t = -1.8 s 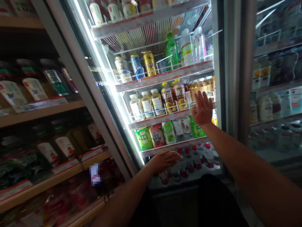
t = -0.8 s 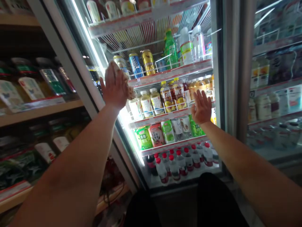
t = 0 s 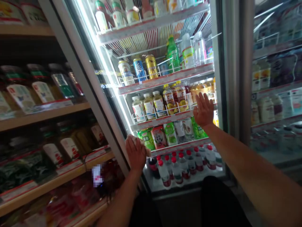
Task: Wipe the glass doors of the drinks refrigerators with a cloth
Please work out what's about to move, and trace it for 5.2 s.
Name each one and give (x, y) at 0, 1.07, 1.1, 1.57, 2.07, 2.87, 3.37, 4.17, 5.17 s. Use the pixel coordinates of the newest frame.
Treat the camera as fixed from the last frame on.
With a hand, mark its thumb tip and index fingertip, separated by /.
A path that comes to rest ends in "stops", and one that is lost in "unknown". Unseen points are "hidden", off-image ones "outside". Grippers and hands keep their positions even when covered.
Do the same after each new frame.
small beige cloth: (140, 148) (162, 171) (162, 168) (140, 125) (132, 78) (169, 147) (175, 172) (173, 103) (124, 110)
left hand: (143, 145)/(138, 137) (165, 178)/(167, 167) (165, 175)/(166, 165) (145, 126)/(141, 116) (137, 77)/(130, 65) (170, 154)/(177, 146) (176, 177)/(183, 174) (174, 106)/(184, 102) (128, 109)/(123, 101)

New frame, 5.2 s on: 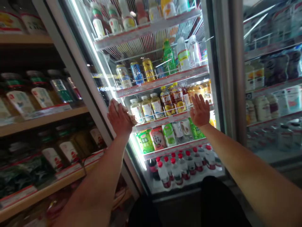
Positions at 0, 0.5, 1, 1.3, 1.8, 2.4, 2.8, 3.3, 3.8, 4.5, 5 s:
small beige cloth: (122, 113) (138, 151) (154, 172) (160, 174) (145, 124) (148, 89) (169, 131) (179, 174) (179, 126) (134, 91) (133, 135)
left hand: (126, 112)/(121, 104) (141, 149)/(139, 143) (155, 177)/(158, 166) (162, 180)/(165, 171) (146, 126)/(150, 116) (151, 91)/(153, 78) (171, 134)/(177, 126) (179, 179)/(187, 173) (181, 129)/(188, 128) (136, 93)/(134, 80) (137, 134)/(132, 125)

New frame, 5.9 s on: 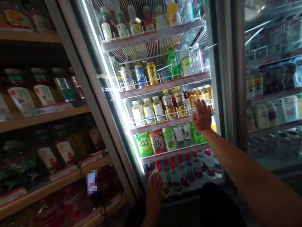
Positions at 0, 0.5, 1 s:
small beige cloth: (157, 178) (170, 184) (177, 180)
left hand: (155, 191)/(160, 176) (168, 193)/(177, 183) (176, 186)/(183, 178)

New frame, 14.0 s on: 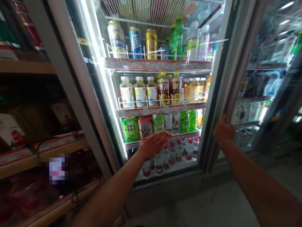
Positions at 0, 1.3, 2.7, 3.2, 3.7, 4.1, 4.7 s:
small beige cloth: (159, 140) (147, 145) (184, 124) (174, 135) (180, 126) (195, 106) (169, 114)
glass refrigerator door: (155, 91) (149, 90) stops
left hand: (162, 147)/(170, 140) (144, 189)/(140, 175) unknown
right hand: (218, 122)/(225, 115) (149, 141)/(150, 135) (188, 126)/(182, 120) (180, 138)/(175, 135) (179, 133)/(175, 125) (190, 114)/(188, 105) (172, 119)/(164, 113)

